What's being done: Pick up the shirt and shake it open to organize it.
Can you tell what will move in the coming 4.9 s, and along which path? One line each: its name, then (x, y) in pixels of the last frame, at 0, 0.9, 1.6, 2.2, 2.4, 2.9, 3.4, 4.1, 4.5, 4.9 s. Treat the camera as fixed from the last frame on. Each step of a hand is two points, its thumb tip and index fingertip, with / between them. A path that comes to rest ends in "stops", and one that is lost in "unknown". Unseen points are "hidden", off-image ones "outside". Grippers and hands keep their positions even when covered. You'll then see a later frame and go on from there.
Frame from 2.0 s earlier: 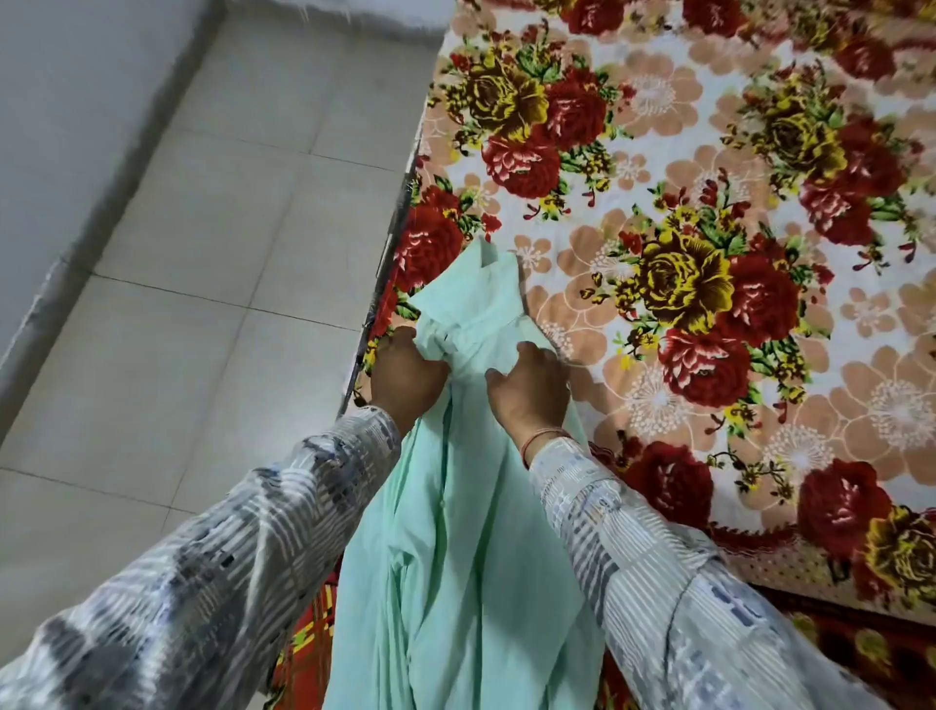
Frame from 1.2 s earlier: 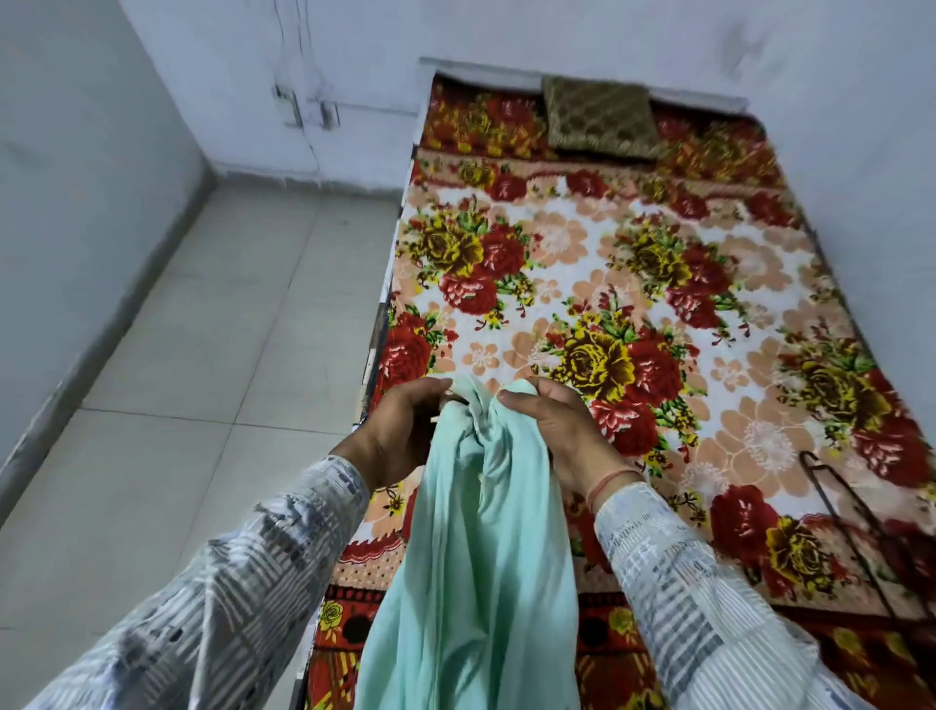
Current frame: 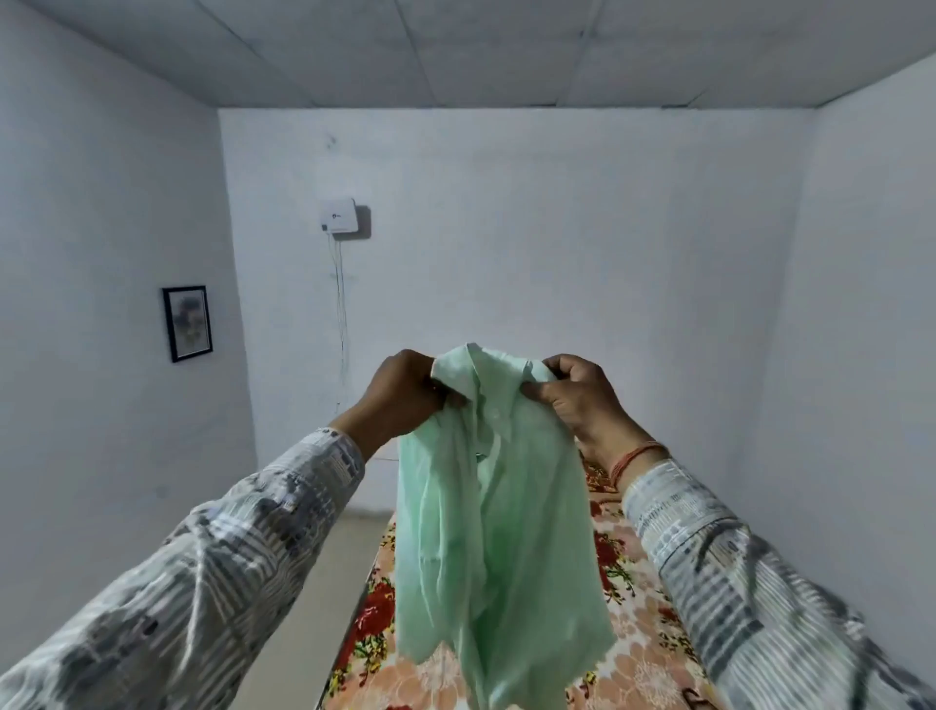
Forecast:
mint green button-up shirt: (497, 527) (382, 547) (329, 583) (352, 598) (363, 584) (345, 588) outside (469, 667) outside outside
left hand: (448, 404)/(461, 399) (335, 349)/(357, 357) (319, 352)/(345, 351) (344, 340)/(335, 375) (334, 320)/(313, 351) (338, 321)/(341, 364) (294, 404)/(308, 422) (455, 524)/(446, 536) (457, 586)/(462, 588) (469, 639)/(469, 604)
right hand: (522, 389)/(531, 383) (520, 328)/(514, 338) (513, 328)/(511, 355) (525, 327)/(518, 355) (474, 352)/(485, 371) (482, 368)/(505, 372) (490, 391)/(482, 402) (517, 532)/(523, 534) (519, 597)/(523, 607) (515, 635)/(519, 616)

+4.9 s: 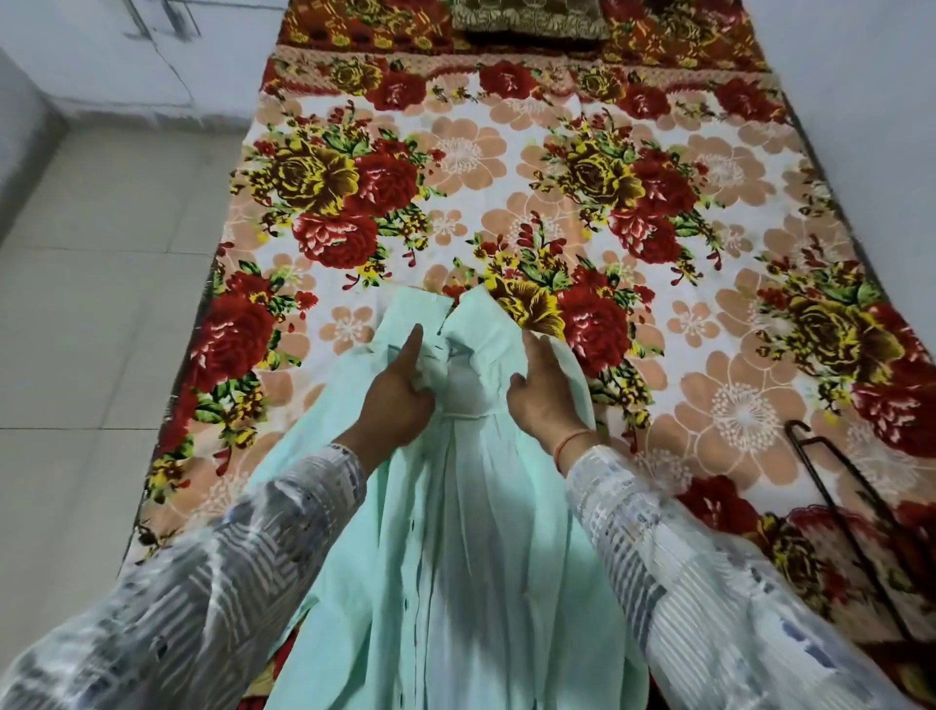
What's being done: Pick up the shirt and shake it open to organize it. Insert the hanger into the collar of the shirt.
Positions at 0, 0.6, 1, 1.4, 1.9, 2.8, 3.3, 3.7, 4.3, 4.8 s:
mint green button-up shirt: (461, 534) (455, 533) (455, 533) (455, 533) (455, 533) (455, 533) (441, 517) (404, 520) (399, 491) (424, 485)
black clothes hanger: (870, 520) (870, 520) (870, 520) (894, 559) (898, 547) (573, 420) (513, 405) (464, 391) (416, 350) (446, 356)
left hand: (425, 395)/(419, 329) (534, 430)/(525, 367) (732, 487)/(707, 423) (877, 572)/(859, 527) (897, 556)/(837, 525) (474, 403)/(466, 383) (377, 346)/(369, 319) (407, 410)/(430, 366) (391, 293)/(382, 292) (406, 310)/(384, 334)
right hand: (518, 380)/(525, 340) (565, 417)/(575, 379) (744, 482)/(751, 445) (910, 573)/(908, 551) (935, 581)/(931, 561) (602, 397)/(598, 413) (532, 371)/(541, 390) (454, 352)/(460, 352) (412, 316)/(403, 304) (478, 353)/(473, 333)

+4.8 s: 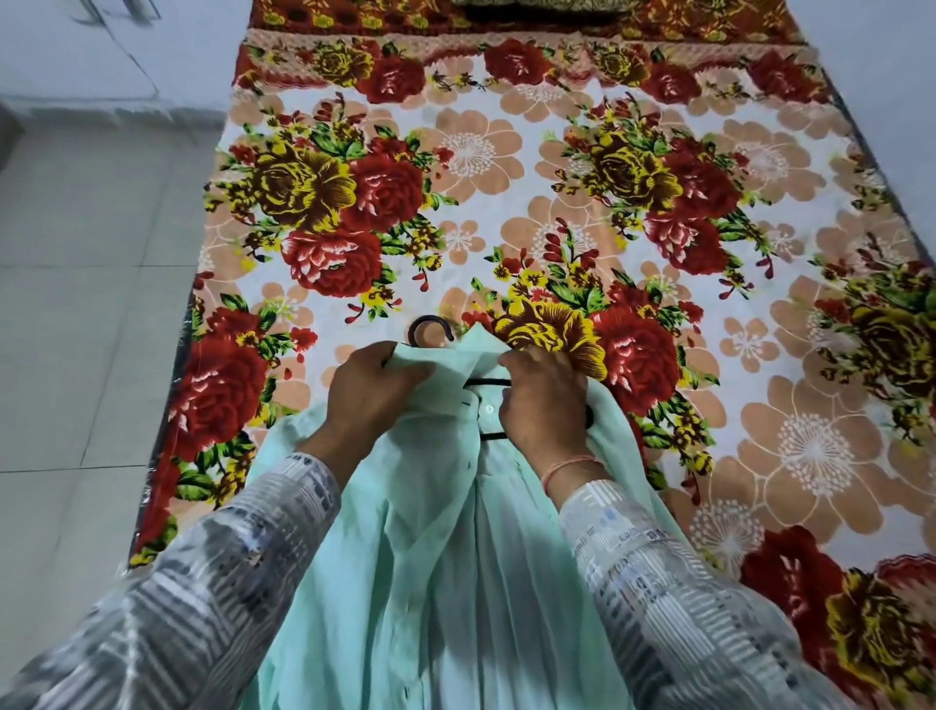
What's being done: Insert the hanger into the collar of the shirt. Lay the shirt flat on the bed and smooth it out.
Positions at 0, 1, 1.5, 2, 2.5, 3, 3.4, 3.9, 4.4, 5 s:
mint green button-up shirt: (461, 564) (445, 550) (464, 535) (448, 561) (479, 571) (466, 584) (479, 605) (463, 605) (450, 640) (450, 673)
black clothes hanger: (471, 395) (458, 370) (484, 383) (442, 323) stops
left hand: (427, 353)/(401, 381) (394, 294)/(408, 299) (430, 298)/(449, 301) (482, 435)/(451, 415) (428, 443)/(439, 424) (580, 529)/(543, 520) (574, 568)/(536, 580) (523, 648)/(500, 636) (494, 662)/(519, 657) outside
right hand: (511, 394)/(503, 369) (525, 395)/(530, 391) (524, 312)/(534, 342) (514, 429)/(506, 413) (662, 407)/(672, 397) (587, 484)/(585, 471) (522, 402)/(534, 414) (499, 429)/(481, 397) (588, 653)/(580, 620) outside

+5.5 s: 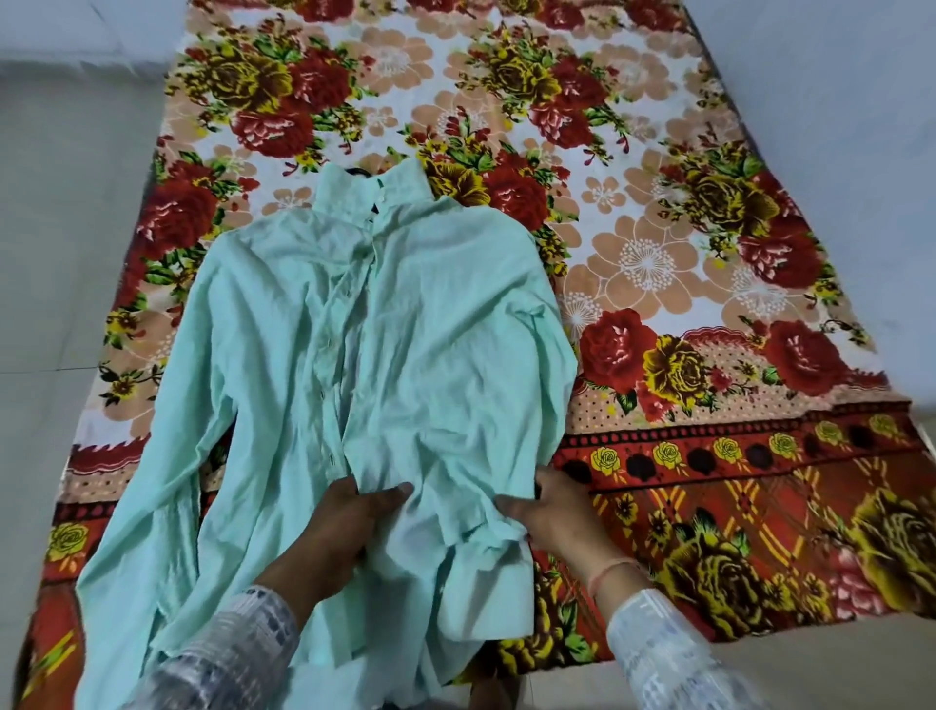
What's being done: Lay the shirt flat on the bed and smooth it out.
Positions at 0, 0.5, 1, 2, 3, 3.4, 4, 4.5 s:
mint green button-up shirt: (358, 417) (361, 418) (366, 412) (367, 429) (372, 472) (346, 450) (332, 407) (355, 381)
left hand: (408, 490)/(406, 487) (397, 509)/(379, 499) (404, 514)/(386, 500) (373, 556)/(366, 539) (357, 582)/(320, 573) (264, 481)/(219, 459) (132, 404)/(70, 369) (125, 383)/(133, 358)
right hand: (493, 498)/(503, 484) (537, 477)/(531, 484) (578, 450)/(578, 454) (585, 543)/(587, 494) (579, 570)/(576, 519) (326, 484)/(332, 470) (318, 422)/(342, 431) (361, 324)/(370, 333)

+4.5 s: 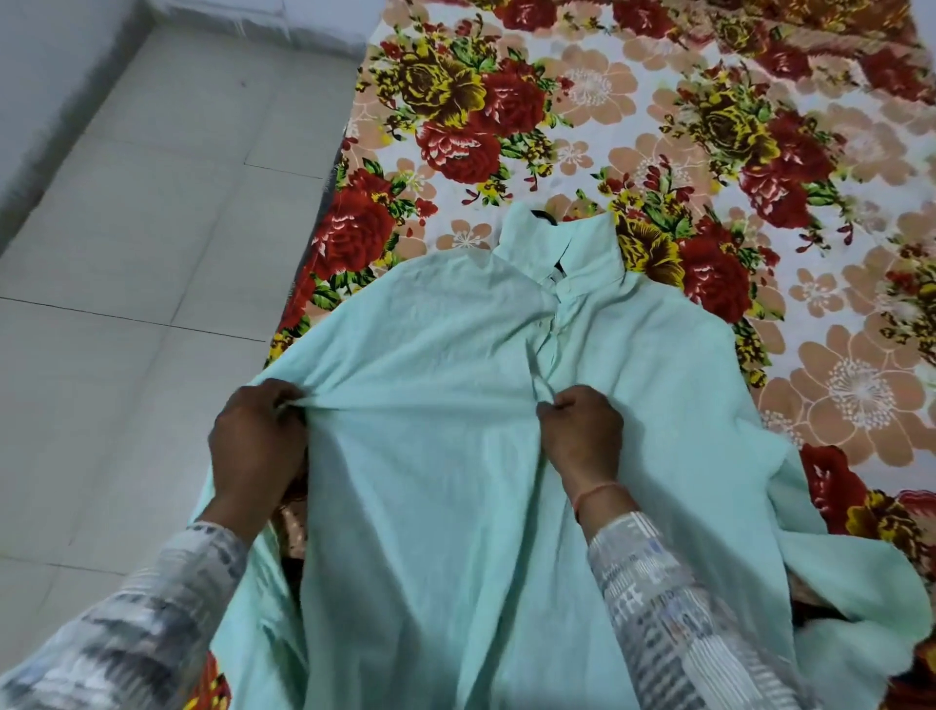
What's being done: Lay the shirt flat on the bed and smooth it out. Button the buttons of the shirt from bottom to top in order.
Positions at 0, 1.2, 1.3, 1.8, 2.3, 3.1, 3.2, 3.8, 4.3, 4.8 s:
mint green button-up shirt: (526, 476) (521, 494) (510, 498) (513, 534) (515, 551) (524, 573) (522, 564) (521, 568) (517, 564) (515, 558)
left hand: (289, 422)/(298, 392) (413, 486)/(409, 451) (387, 482)/(375, 436) (408, 617)/(416, 525) outside outside/(492, 704) outside/(475, 696) outside outside/(476, 694) outside/(465, 690)
right hand: (538, 405)/(546, 419) (486, 493)/(498, 474) (456, 520)/(488, 490) (470, 605)/(492, 635) outside outside outside outside outside outside

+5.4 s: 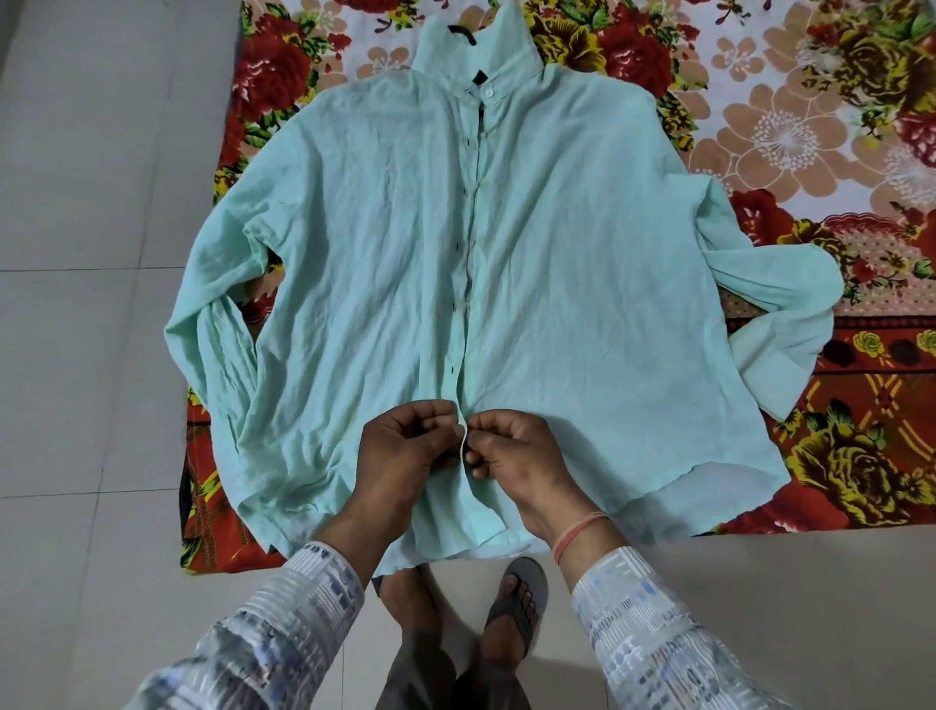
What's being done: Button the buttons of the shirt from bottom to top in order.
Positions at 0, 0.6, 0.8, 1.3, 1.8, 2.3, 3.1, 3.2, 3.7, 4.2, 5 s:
left hand: (455, 432)/(453, 415) (468, 450)/(453, 410) (458, 438)/(456, 416) (443, 437)/(442, 418) (448, 395)/(438, 382) (441, 371)/(438, 354) (444, 365)/(449, 352) (446, 366)/(449, 352) (459, 373)/(449, 349) (448, 333)/(444, 318) (443, 303)/(443, 280)
right hand: (472, 437)/(463, 435) (470, 431)/(462, 435) (474, 434)/(465, 435) (471, 431)/(467, 434) (483, 400)/(478, 403) (468, 380)/(464, 370) (470, 372)/(461, 377) (470, 372)/(462, 379) (471, 370)/(475, 386) (471, 342)/(463, 340) (467, 290)/(462, 297)

